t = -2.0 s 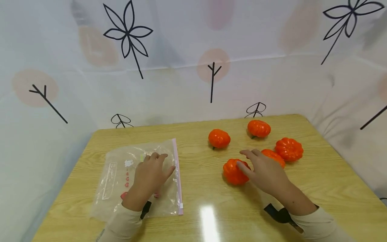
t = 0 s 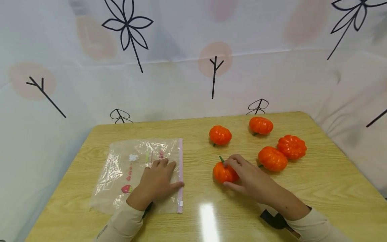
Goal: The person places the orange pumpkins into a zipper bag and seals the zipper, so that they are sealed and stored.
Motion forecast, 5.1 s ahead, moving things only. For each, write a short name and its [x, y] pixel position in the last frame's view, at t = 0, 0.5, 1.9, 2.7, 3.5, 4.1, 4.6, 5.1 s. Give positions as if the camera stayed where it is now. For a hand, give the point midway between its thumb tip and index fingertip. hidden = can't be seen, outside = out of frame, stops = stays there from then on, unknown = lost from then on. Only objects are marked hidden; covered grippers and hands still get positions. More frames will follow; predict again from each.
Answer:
clear zipper bag with pink seal: [141, 175] [141, 174] [148, 175] [155, 173] stops
small orange pumpkin: [226, 173] [224, 176] [218, 177] [217, 177] [216, 177] [216, 177] [215, 177] [210, 168]
left hand: [185, 175] [186, 174] [193, 177] [194, 182] [194, 185] stops
right hand: [229, 177] [227, 182] [225, 182] [224, 182] [224, 183] [226, 183] [225, 184] [218, 173]

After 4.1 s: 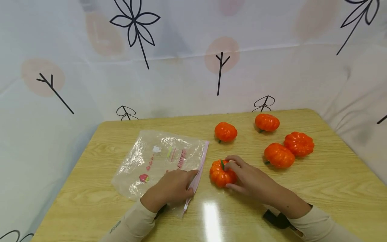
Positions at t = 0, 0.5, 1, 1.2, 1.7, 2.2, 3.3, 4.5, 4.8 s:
clear zipper bag with pink seal: [162, 169] [162, 168] [161, 168] [162, 168] [163, 169] [159, 170] [164, 163] [169, 162] [171, 162]
small orange pumpkin: [223, 173] [222, 174] [216, 164] [212, 161] [213, 158] [212, 160] stops
left hand: [199, 184] [200, 184] [201, 182] [201, 182] [202, 183] [200, 179] [200, 168] [204, 164] [206, 165]
right hand: [232, 179] [231, 180] [224, 169] [221, 165] [220, 161] [220, 163] [218, 164] stops

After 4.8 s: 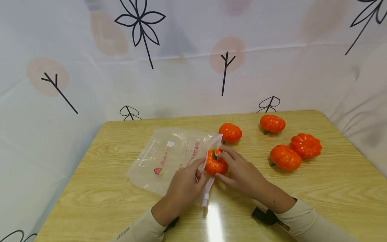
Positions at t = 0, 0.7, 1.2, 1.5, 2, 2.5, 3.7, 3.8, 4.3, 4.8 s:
clear zipper bag with pink seal: [176, 163] [181, 165] [181, 167] [179, 168] [179, 168] [177, 168] [169, 168] stops
small orange pumpkin: [216, 163] [218, 164] [217, 165] [217, 163] [217, 163] [214, 161] [201, 155] stops
left hand: [211, 167] [214, 170] [217, 175] [221, 180] [221, 186] [220, 182] [216, 176] stops
right hand: [223, 169] [224, 170] [224, 169] [223, 169] [224, 168] [225, 166] [220, 170] [220, 170] [227, 153] [230, 137]

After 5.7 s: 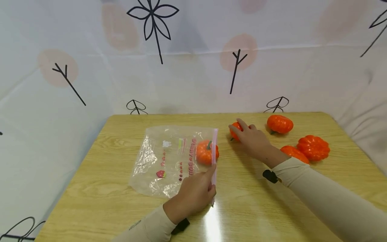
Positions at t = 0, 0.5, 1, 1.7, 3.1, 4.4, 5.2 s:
clear zipper bag with pink seal: [175, 162] [176, 161] [178, 160] [179, 161] [177, 163] stops
small orange pumpkin: [239, 131] [241, 136] [238, 143] [235, 151] [229, 155] [225, 161] [222, 163]
left hand: [221, 177] [220, 179] [220, 184] [220, 186] [225, 181] [229, 196] [221, 190]
right hand: [240, 137] [241, 137] [241, 142] [240, 146] [235, 150] [232, 156] [228, 160]

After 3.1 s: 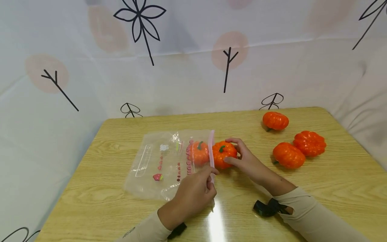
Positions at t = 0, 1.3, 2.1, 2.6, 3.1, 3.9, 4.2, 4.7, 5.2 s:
clear zipper bag with pink seal: [171, 165] [175, 169] [173, 167] [174, 164] [174, 164] [178, 166] [181, 167] stops
small orange pumpkin: [224, 155] [219, 161] [216, 164] [216, 163] [216, 163] [217, 160] [216, 160] [215, 160] [212, 160]
left hand: [220, 181] [224, 196] [217, 191] [212, 191] [215, 186] [218, 191] [220, 192] [221, 194] [222, 195]
right hand: [230, 149] [227, 156] [223, 160] [223, 158] [222, 158] [223, 157] [222, 157] [224, 157] [226, 159]

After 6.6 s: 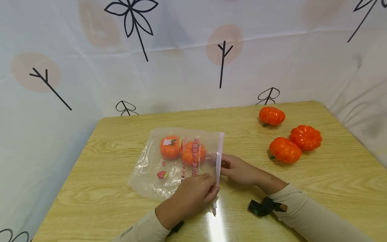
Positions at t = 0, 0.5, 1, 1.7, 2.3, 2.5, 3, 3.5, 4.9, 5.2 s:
small orange pumpkin: [285, 150] [285, 150] [285, 150] [285, 150] [285, 150] [285, 150] [283, 150] [280, 150] [263, 154] [259, 154]
right hand: [215, 163] [223, 162] [242, 161] [261, 151] [275, 144] [278, 145] [280, 149] [279, 152] [264, 155] [262, 155]

